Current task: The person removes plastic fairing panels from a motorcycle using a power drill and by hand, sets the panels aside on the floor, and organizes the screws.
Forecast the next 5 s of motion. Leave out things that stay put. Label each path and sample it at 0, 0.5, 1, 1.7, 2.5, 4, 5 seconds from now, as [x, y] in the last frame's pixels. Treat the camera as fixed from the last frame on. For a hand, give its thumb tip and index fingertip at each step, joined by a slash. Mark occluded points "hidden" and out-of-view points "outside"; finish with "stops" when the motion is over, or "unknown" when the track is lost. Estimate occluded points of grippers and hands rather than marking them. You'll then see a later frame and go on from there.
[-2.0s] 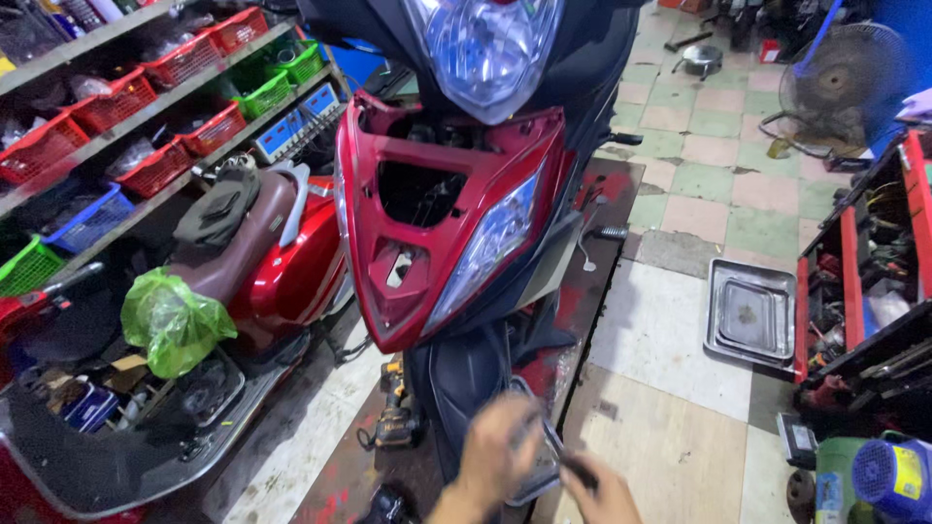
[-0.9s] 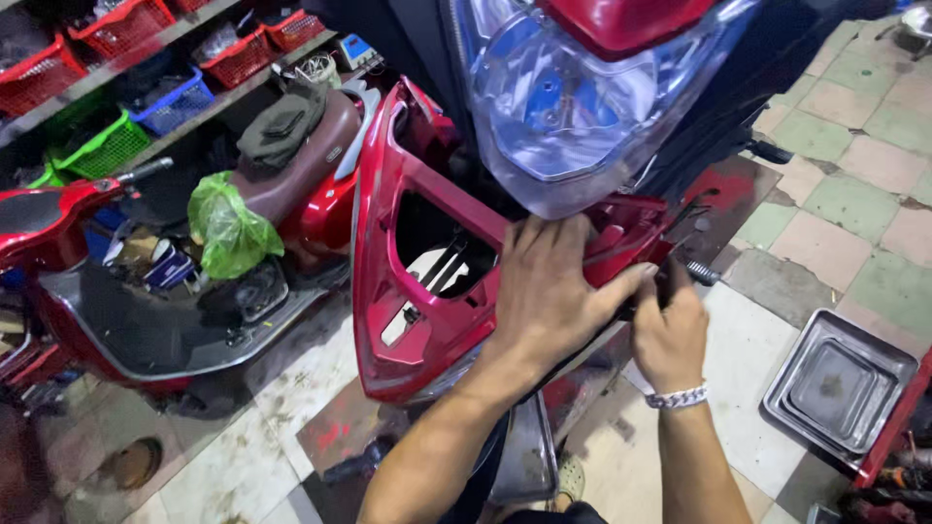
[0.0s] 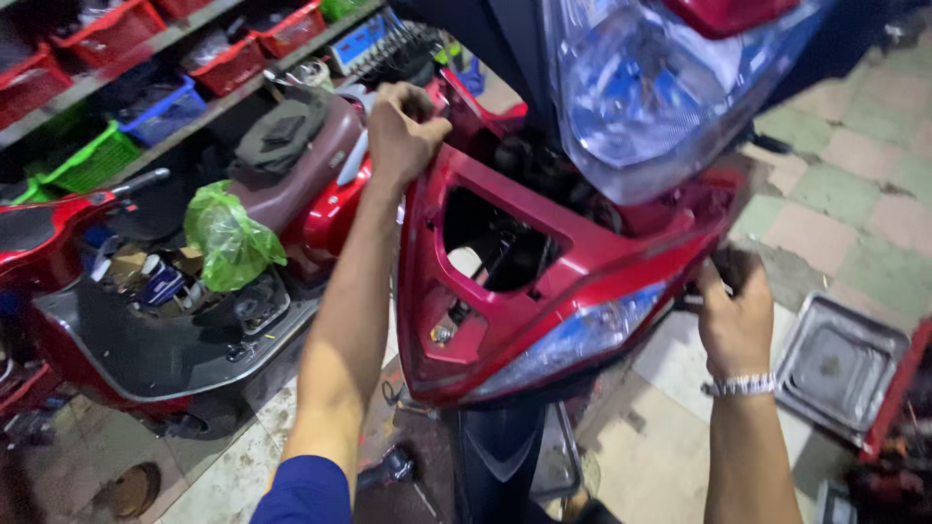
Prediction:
red front fairing panel: [532, 269] [514, 268] [508, 250] hidden hidden hidden hidden
left hand: [439, 124]/[424, 113] [436, 128]/[432, 97] [491, 318]/[483, 290] outside outside [723, 470]/[709, 452] [685, 343]/[681, 330]
right hand: [704, 263]/[711, 255] [697, 263]/[709, 257] [662, 482]/[661, 477] outside unknown

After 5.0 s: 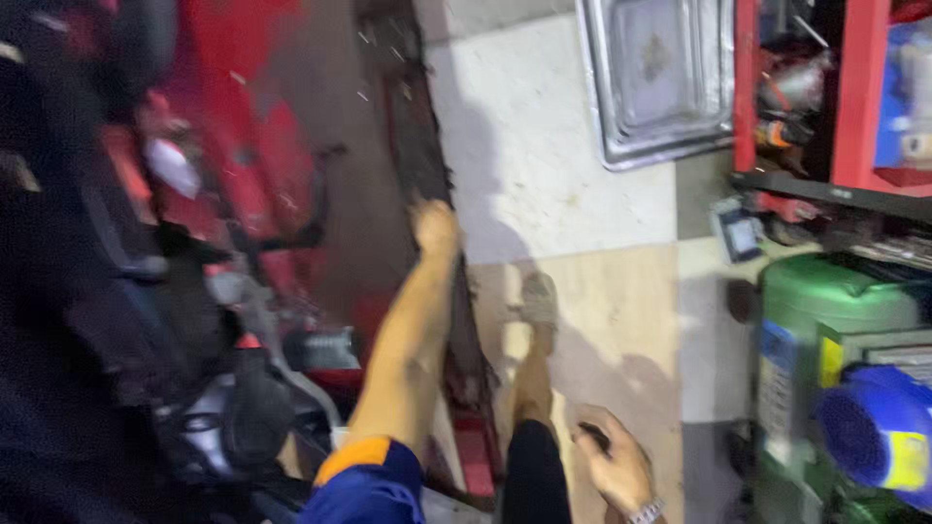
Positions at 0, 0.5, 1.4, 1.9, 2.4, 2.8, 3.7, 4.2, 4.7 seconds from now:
left hand: [449, 219]/[433, 204] [638, 425]/[629, 405] outside outside outside outside outside outside outside
right hand: [577, 430]/[578, 409] outside outside unknown

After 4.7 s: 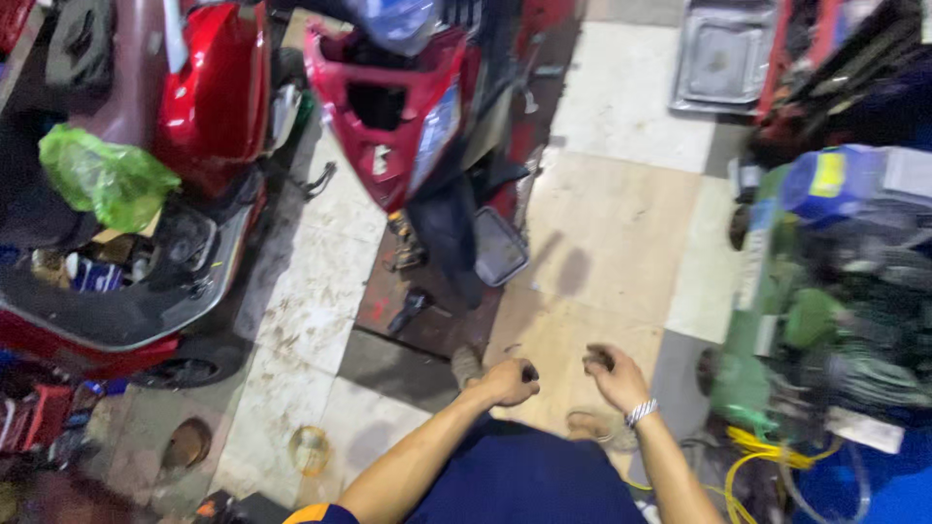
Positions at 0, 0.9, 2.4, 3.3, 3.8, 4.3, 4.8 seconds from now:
red front fairing panel: [387, 116] [387, 116] [383, 113] [345, 93] stops
left hand: [536, 387]/[533, 376] [394, 270]/[395, 268] [317, 51]/[317, 52] [325, 42]/[329, 43] [322, 42]/[328, 46] [317, 52]/[330, 59] [316, 65]/[333, 77]
right hand: [592, 362]/[590, 347] [440, 214]/[443, 202] [340, 78]/[370, 77] [353, 87]/[372, 86] [357, 95]/[380, 90] [361, 101]/[388, 92] [368, 107]/[389, 100]

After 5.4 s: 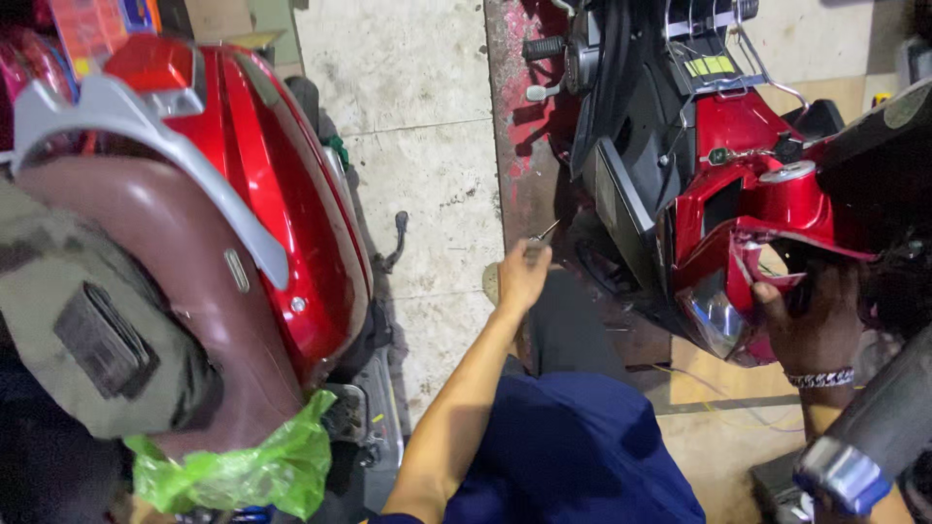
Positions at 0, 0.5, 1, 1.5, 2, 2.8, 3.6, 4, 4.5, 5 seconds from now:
grey and red cordless drill: hidden hidden hidden hidden hidden hidden [582, 335] [582, 335] [582, 335] [556, 322]
red front fairing panel: [757, 291] [780, 241] [780, 241] [780, 241] hidden hidden hidden hidden hidden hidden
left hand: [550, 251]/[543, 249] [589, 165]/[584, 161] [581, 171]/[579, 168] [578, 174]/[575, 176] [596, 145]/[590, 143] [595, 161]/[618, 149] [514, 171]/[523, 174] [508, 207]/[514, 210] [523, 229]/[528, 231] [531, 246]/[537, 245]
right hand: [753, 289]/[803, 269] [724, 330]/[763, 352] [629, 297]/[628, 285] [657, 263]/[660, 251] [616, 270]/[627, 282] [614, 193]/[632, 233] [524, 241]/[541, 250] [550, 278]/[550, 285] [572, 340]/[591, 347] [536, 312]/[546, 330]

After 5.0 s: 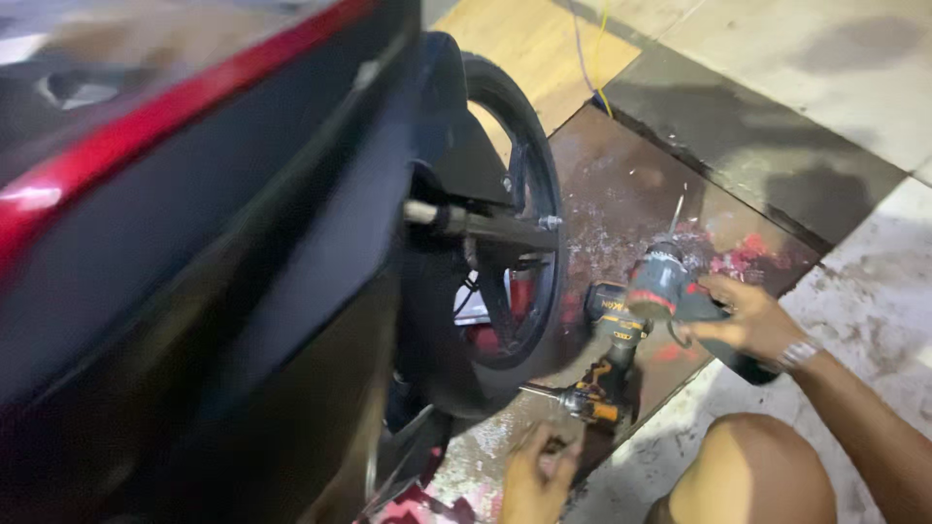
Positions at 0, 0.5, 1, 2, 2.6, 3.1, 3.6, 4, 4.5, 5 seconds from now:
grey and red cordless drill: [673, 288] outside outside outside outside outside outside outside outside outside
left hand: [575, 454]/[566, 440] outside outside outside outside outside outside outside outside outside
right hand: [688, 332]/[701, 285] outside outside outside outside outside outside outside outside outside

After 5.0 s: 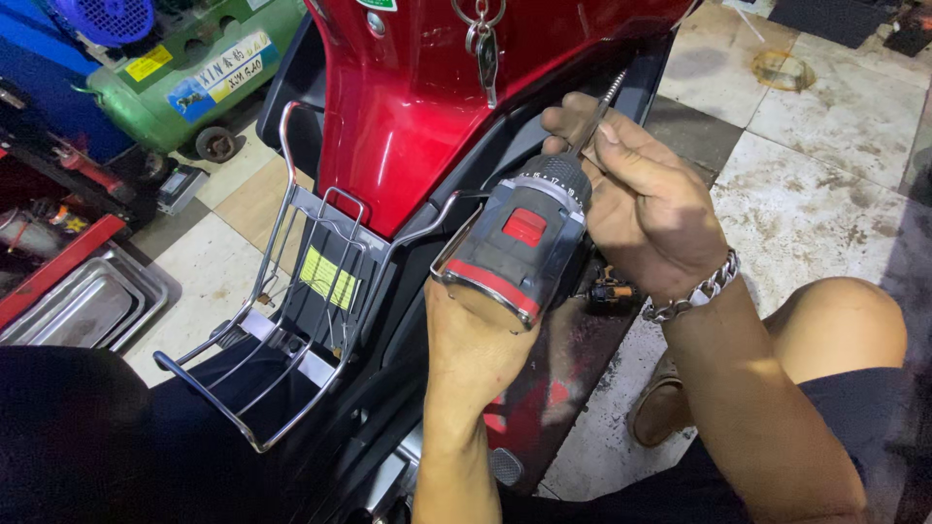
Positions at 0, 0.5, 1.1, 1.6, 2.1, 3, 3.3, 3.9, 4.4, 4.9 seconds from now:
grey and red cordless drill: [520, 240] [531, 233] [527, 230] [535, 226] [518, 243] [504, 232] [507, 231] [512, 229] [482, 266] [592, 419]
small silver screw: [616, 84] [616, 84] [616, 84] [616, 84] [616, 84] [616, 84] [616, 84] [616, 84] [606, 93] [781, 235]
left hand: [544, 279]/[524, 237] [549, 272]/[529, 233] [552, 270]/[532, 237] [556, 266]/[534, 234] [553, 277]/[531, 248] [560, 271]/[528, 235] [560, 268]/[528, 233] [562, 266]/[532, 237] [545, 296]/[514, 271] [649, 428]/[623, 403]
right hand: [610, 128]/[568, 101] [607, 135]/[576, 101] [605, 132]/[574, 102] [612, 120]/[576, 97] [603, 132]/[563, 104] [603, 133]/[574, 93] [604, 133]/[574, 90] [604, 133]/[574, 91] [624, 152]/[587, 123] [726, 230]/[698, 223]

